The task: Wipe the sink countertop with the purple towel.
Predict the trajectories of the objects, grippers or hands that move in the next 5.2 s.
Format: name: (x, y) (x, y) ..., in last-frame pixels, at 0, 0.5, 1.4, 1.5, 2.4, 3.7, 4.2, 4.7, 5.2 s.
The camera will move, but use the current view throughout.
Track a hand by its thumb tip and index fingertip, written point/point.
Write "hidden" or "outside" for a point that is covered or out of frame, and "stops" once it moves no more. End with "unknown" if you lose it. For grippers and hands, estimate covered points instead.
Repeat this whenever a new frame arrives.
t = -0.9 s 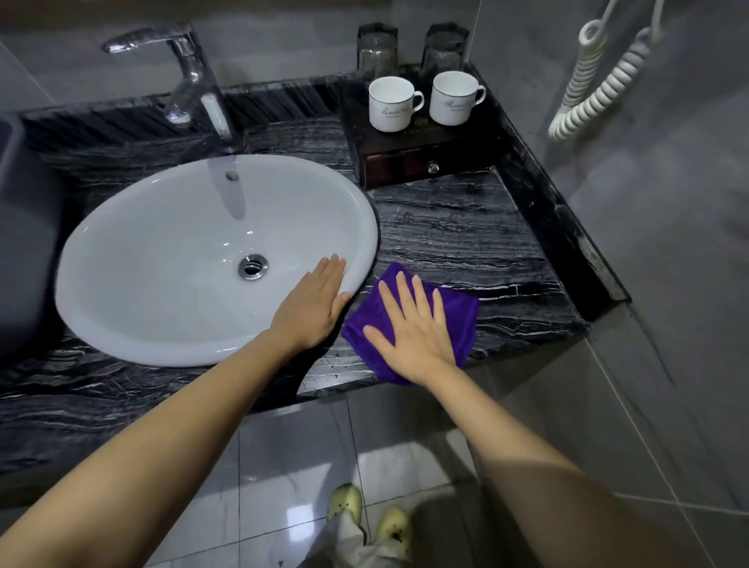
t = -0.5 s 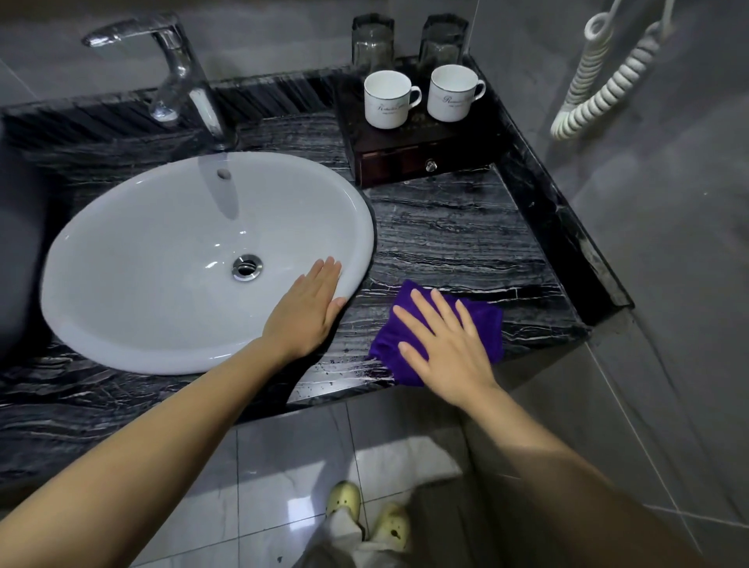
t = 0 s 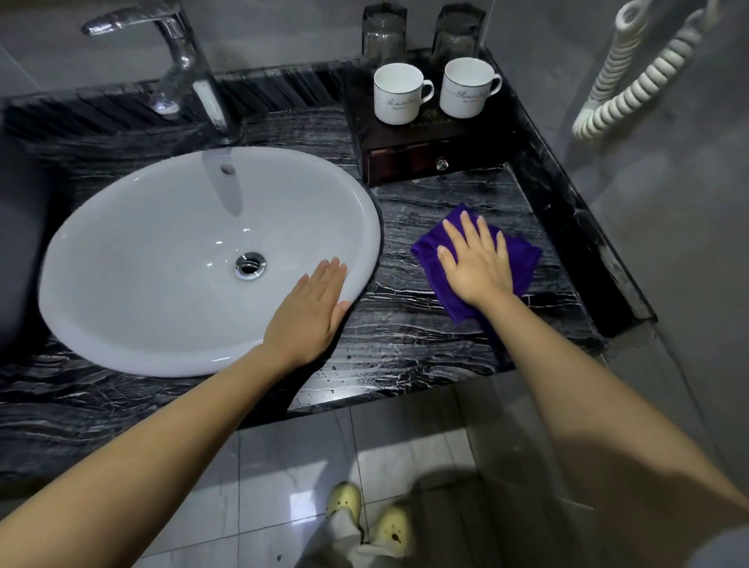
purple towel: (474, 262) (429, 329) (440, 334) (410, 345) (330, 386) (365, 359) (315, 375) (262, 392) (166, 402)
left hand: (346, 302)/(340, 264) (339, 302)/(331, 265) (348, 296)/(345, 260) (348, 296)/(345, 261) (326, 347)/(334, 330) (194, 341)/(192, 313) (133, 349)/(137, 316) (114, 346)/(127, 308) (38, 394)/(57, 344)
right hand: (441, 248)/(449, 222) (392, 343)/(381, 302) (402, 328)/(429, 299) (370, 339)/(397, 311) (350, 376)/(367, 343) (343, 398)/(321, 371) (292, 413)/(268, 388) (228, 430)/(211, 402) (118, 437)/(119, 400)

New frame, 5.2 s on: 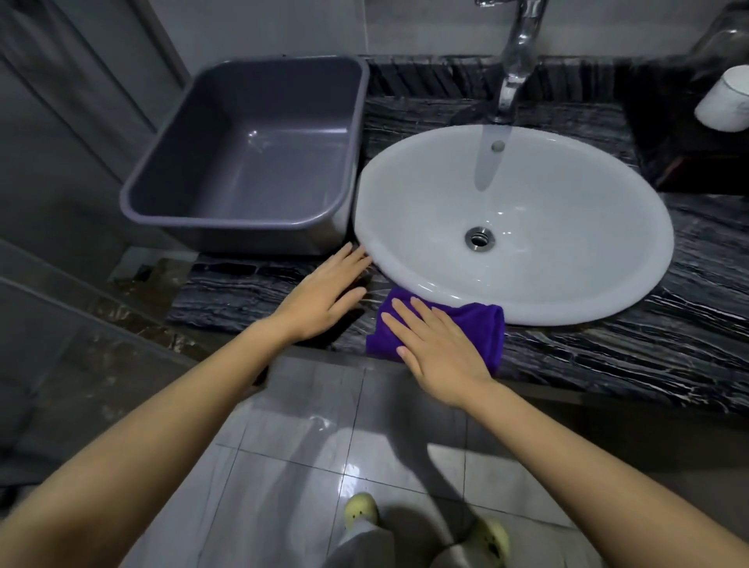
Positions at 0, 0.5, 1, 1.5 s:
purple towel: (437, 331) (354, 302) (272, 296) (277, 319)
left hand: (366, 290)/(368, 256) (241, 317)/(226, 285) (226, 305)/(220, 277) (255, 327)/(262, 310)
right hand: (401, 346)/(391, 317) (312, 311)/(312, 282) (255, 319)/(243, 289) (297, 339)/(302, 315)

